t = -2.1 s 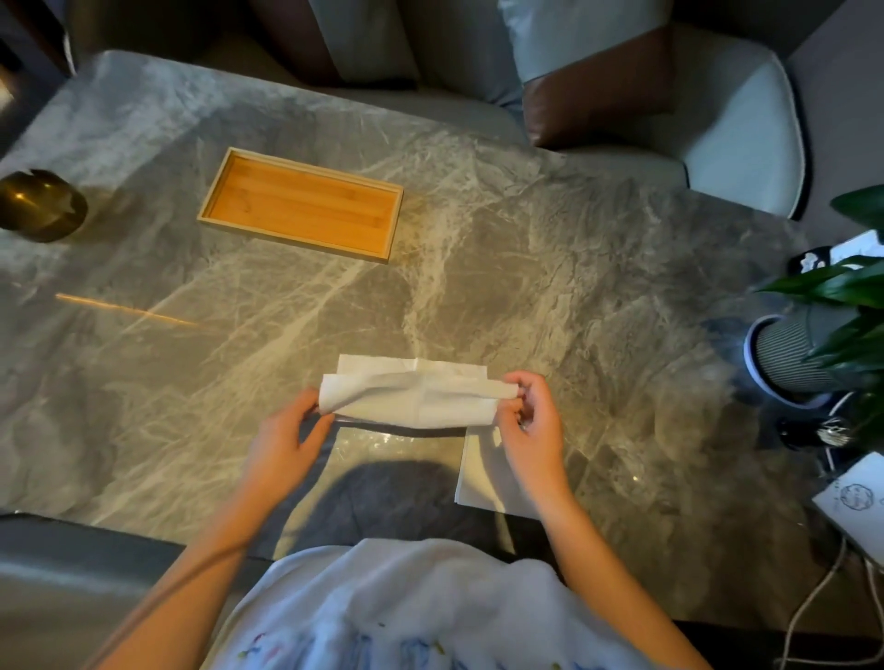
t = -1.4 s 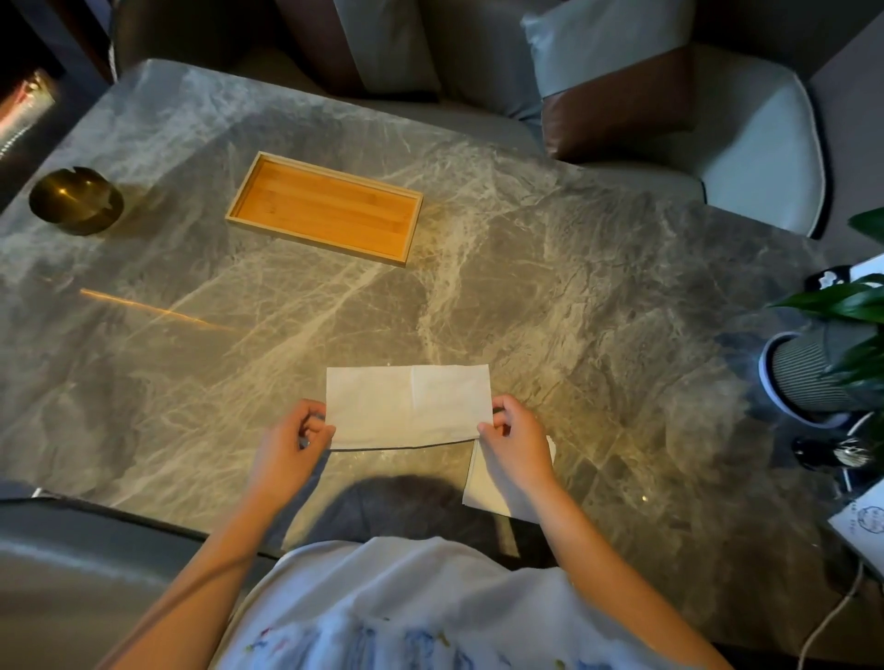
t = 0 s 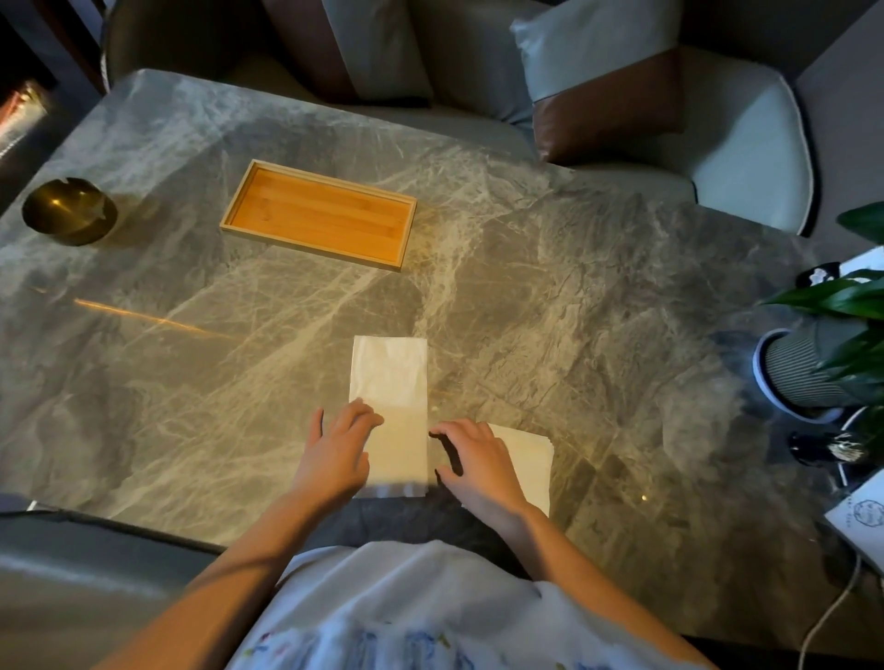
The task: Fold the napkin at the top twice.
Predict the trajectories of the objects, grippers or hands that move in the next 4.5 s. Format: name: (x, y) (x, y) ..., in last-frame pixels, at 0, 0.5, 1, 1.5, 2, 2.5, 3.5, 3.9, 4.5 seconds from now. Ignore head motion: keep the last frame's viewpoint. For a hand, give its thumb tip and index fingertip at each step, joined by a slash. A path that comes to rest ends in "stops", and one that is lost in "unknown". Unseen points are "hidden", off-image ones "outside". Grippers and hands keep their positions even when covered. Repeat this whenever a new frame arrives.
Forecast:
white paper napkin: (391, 414) (399, 430) (395, 408) (401, 434) (400, 433) (400, 428) (402, 436) (407, 435) (487, 465)
left hand: (356, 453)/(378, 417) (356, 452)/(385, 427) (362, 438)/(373, 450) (352, 446)/(359, 459) (351, 444)/(360, 443) (377, 459)/(388, 428) (385, 450)/(387, 442) (381, 447)/(388, 439) (449, 462)/(456, 450)
right hand: (438, 465)/(430, 431) (430, 471)/(424, 462) (419, 465)/(421, 441) (435, 450)/(435, 445) (440, 454)/(437, 441) (413, 478)/(397, 466) (428, 477)/(413, 457) (436, 460)/(429, 435) (525, 481)/(535, 479)

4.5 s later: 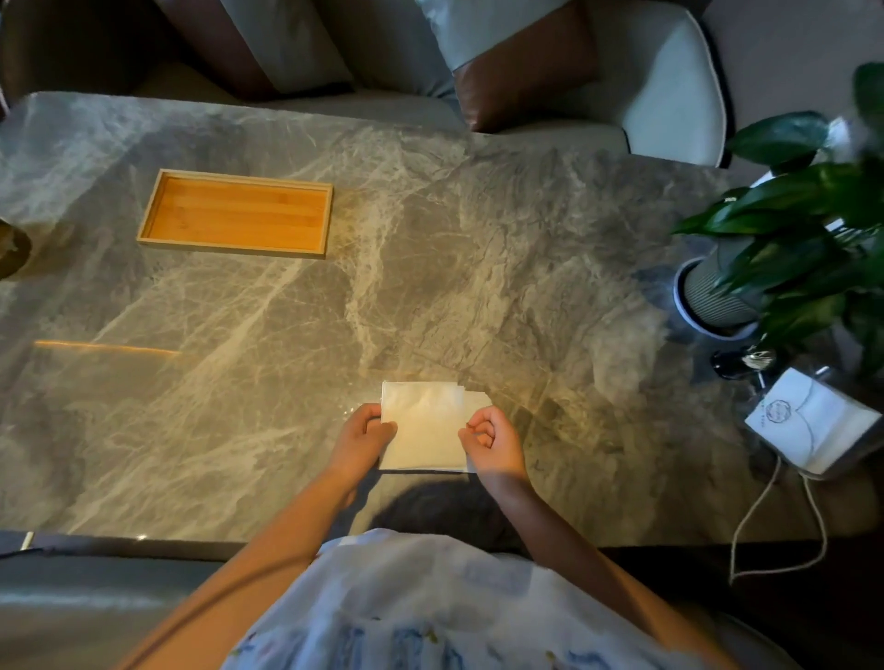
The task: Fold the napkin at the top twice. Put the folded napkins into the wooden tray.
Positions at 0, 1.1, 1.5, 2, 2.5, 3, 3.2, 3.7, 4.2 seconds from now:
white paper napkin: (424, 426) (451, 429) (453, 431) (451, 432) (453, 432) (457, 440) (460, 446) (387, 421) (305, 316)
left hand: (387, 429)/(395, 417) (410, 446)/(410, 417) (419, 455)/(419, 423) (419, 454)/(422, 405) (427, 462)/(414, 407) (437, 448)/(433, 436) (441, 455)/(446, 448) (365, 425)/(376, 409) (266, 334)/(282, 316)
right hand: (462, 435)/(469, 431) (486, 442)/(476, 434) (490, 442)/(480, 435) (479, 458)/(477, 406) (481, 461)/(487, 401) (486, 466)/(489, 407) (485, 474)/(490, 421) (419, 422)/(412, 427) (338, 332)/(341, 317)

